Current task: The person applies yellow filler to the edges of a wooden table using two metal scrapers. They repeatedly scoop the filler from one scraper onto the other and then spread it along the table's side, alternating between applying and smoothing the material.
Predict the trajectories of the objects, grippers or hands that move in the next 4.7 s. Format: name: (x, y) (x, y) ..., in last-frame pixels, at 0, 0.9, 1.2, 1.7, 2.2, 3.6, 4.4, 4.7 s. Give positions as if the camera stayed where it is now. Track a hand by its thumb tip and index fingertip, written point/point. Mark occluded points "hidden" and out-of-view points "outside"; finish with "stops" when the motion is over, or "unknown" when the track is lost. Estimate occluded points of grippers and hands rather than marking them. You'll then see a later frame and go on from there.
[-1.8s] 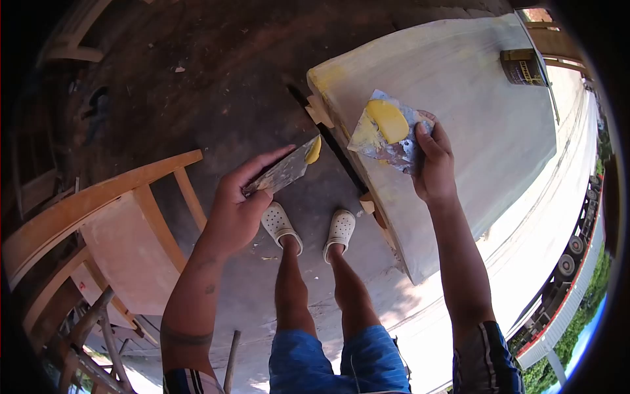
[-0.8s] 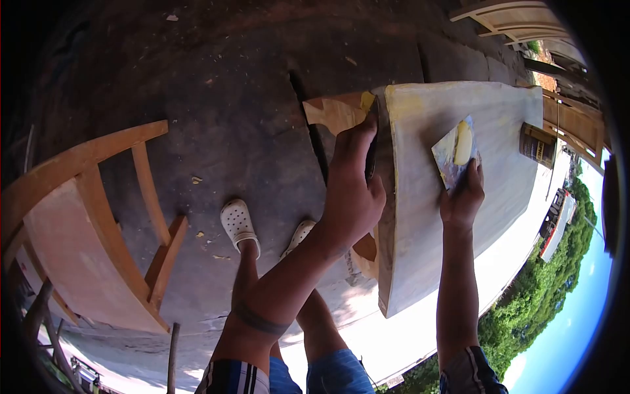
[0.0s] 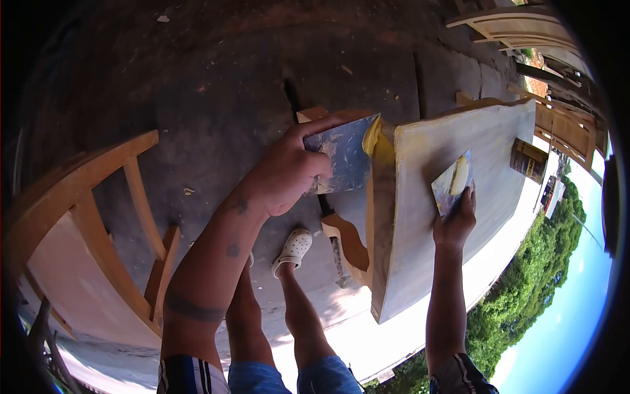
dark metal scraper: (342, 155) (335, 155) (341, 157) (350, 160) (349, 182) (351, 160) (347, 202) (351, 200)
left hand: (327, 171)/(350, 130) (329, 176)/(347, 137) (335, 179)/(350, 138) (338, 184)/(357, 141) (331, 203)/(367, 163) (327, 166)/(368, 148) (334, 210)/(353, 179) (339, 205)/(363, 176)
right hand: (469, 191)/(464, 171) (468, 193)/(461, 173) (469, 188)/(463, 174) (468, 188)/(462, 174) (470, 191)/(465, 176) (468, 194)/(465, 176) (467, 195)/(466, 175) (447, 197)/(470, 180)

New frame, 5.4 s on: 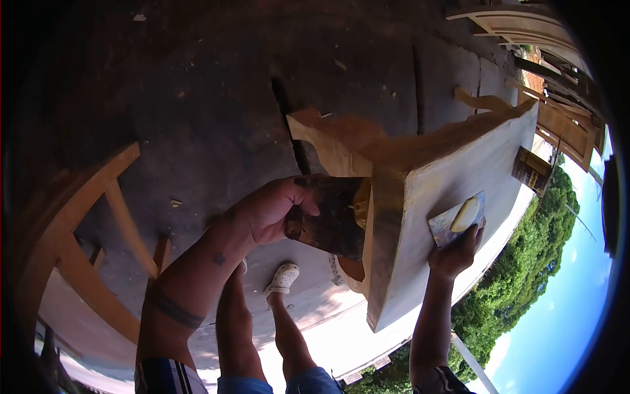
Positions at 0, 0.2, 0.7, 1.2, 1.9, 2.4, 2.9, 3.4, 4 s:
dark metal scraper: (330, 213) (328, 195) (355, 190) (335, 183) (336, 195) (358, 306) (341, 350) (316, 358) outside
metal scraper with blob of yellow filler: (458, 220) (457, 219) (456, 219) (455, 217) (454, 214) (448, 228) (408, 299) (370, 357) (364, 371)
left hand: (315, 208)/(337, 190) (311, 188)/(336, 170) (332, 210)/(365, 160) (321, 198)/(353, 146) (317, 218)/(347, 171) (350, 325)/(348, 292) (339, 354)/(338, 348) (320, 351)/(340, 366) outside/(337, 393)
right hand: (477, 229)/(475, 210) (474, 228)/(473, 212) (478, 226)/(474, 212) (478, 227)/(474, 211) (465, 228)/(473, 210) (471, 242)/(469, 226) (429, 306)/(423, 293) (391, 360)/(382, 349) (386, 372)/(387, 360)

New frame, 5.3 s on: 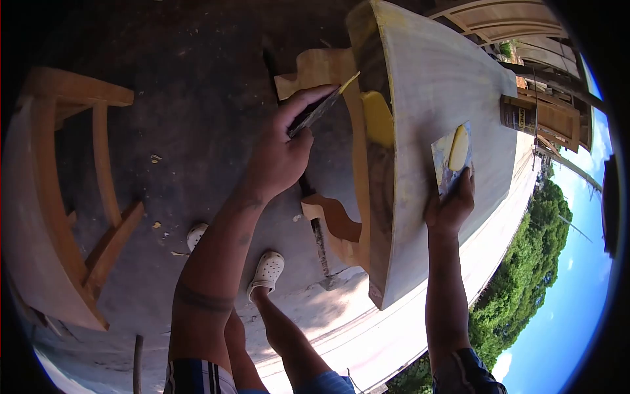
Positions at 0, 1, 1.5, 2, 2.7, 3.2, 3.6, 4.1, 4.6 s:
dark metal scraper: (321, 106) (360, 168) (363, 257) (382, 348) (292, 321) (333, 245) (339, 102) (392, 201) (379, 154)
metal scraper with blob of yellow filler: (453, 158) (454, 157) (451, 146) (406, 259) (391, 317) (442, 229) (443, 187) stops
left hand: (303, 135)/(330, 92) (335, 179)/(380, 157) (350, 269)/(374, 261) (357, 350)/(390, 358) (284, 331)/(297, 322) (319, 263)/(340, 232) (319, 121)/(359, 84) (354, 215)/(408, 190) (361, 183)/(409, 161)
right hand: (468, 171)/(462, 153) (461, 176)/(461, 155) (467, 165)/(461, 143) (432, 270)/(426, 250) (419, 322)/(413, 305) (460, 243)/(455, 227) (465, 200)/(460, 182) stops

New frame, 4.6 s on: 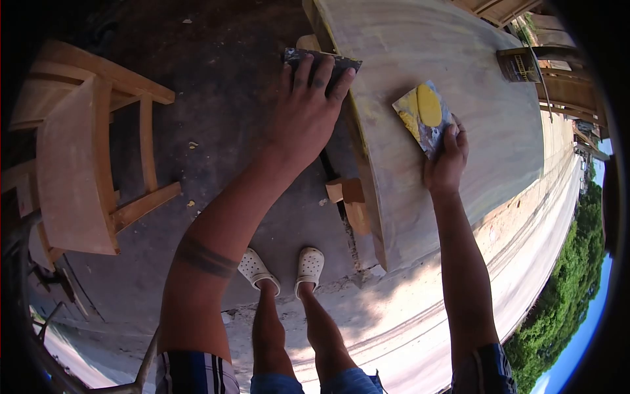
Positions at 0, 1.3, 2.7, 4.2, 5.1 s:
dark metal scraper: (321, 71) (348, 233) (408, 239) (359, 200) (357, 165)
metal scraper with blob of yellow filler: (424, 117) (428, 117) (412, 186) (441, 157) (442, 157)
left hand: (315, 99)/(350, 73) (341, 236)/(366, 225) (391, 266)/(424, 221) (359, 211)/(367, 185) (355, 182)/(361, 154)
right hand: (454, 125)/(444, 111) (452, 123)/(443, 109) (437, 210)/(428, 193) (458, 172)/(456, 157) (455, 170)/(455, 156)

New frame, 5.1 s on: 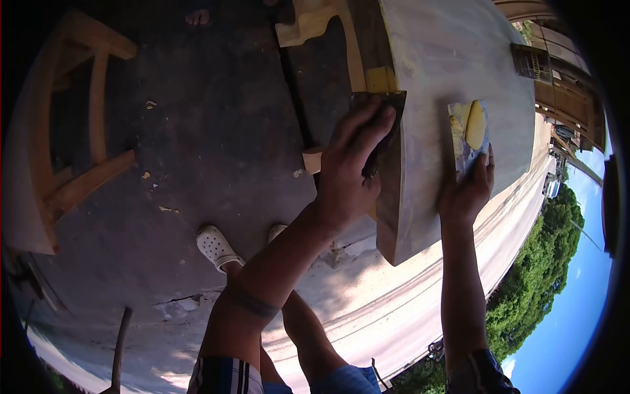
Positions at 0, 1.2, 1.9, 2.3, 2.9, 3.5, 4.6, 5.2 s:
dark metal scraper: (380, 128) (360, 254) (378, 234) (330, 147) (366, 270) (378, 279) (339, 276) (336, 303)
metal scraper with blob of yellow filler: (470, 136) (464, 134) (467, 131) (466, 133) (467, 132) (466, 134) (472, 134) (449, 180)
left hand: (370, 152)/(394, 114) (345, 263)/(376, 249) (366, 249)/(390, 230) (312, 178)/(332, 145) (351, 279)/(381, 268) (382, 300)/(398, 278) (330, 296)/(338, 265) (336, 327)/(327, 290)
right hand: (487, 155)/(483, 138) (484, 154)/(482, 136) (481, 158)/(481, 136) (480, 160)/(483, 138) (471, 158)/(474, 141) (459, 153)/(477, 141) (479, 160)/(478, 138) (468, 203)/(466, 180)

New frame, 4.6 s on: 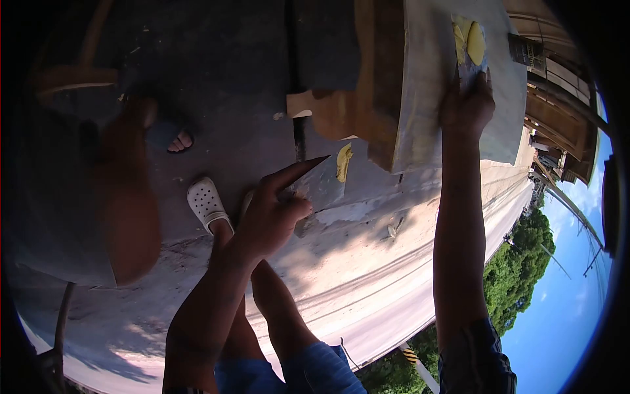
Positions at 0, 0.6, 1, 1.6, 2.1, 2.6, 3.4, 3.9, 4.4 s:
dark metal scraper: (320, 182) (319, 193) (579, 325) hidden hidden hidden (605, 179) (500, 281) (399, 196)
metal scraper with blob of yellow filler: (471, 51) (451, 78) (577, 178) hidden hidden hidden (562, 112) (509, 165) (430, 59)
left hand: (306, 209)/(320, 168) (317, 232)/(307, 173) unknown
right hand: (479, 73)/(476, 59) (474, 104)/(468, 86) (567, 252)/(559, 214) unknown

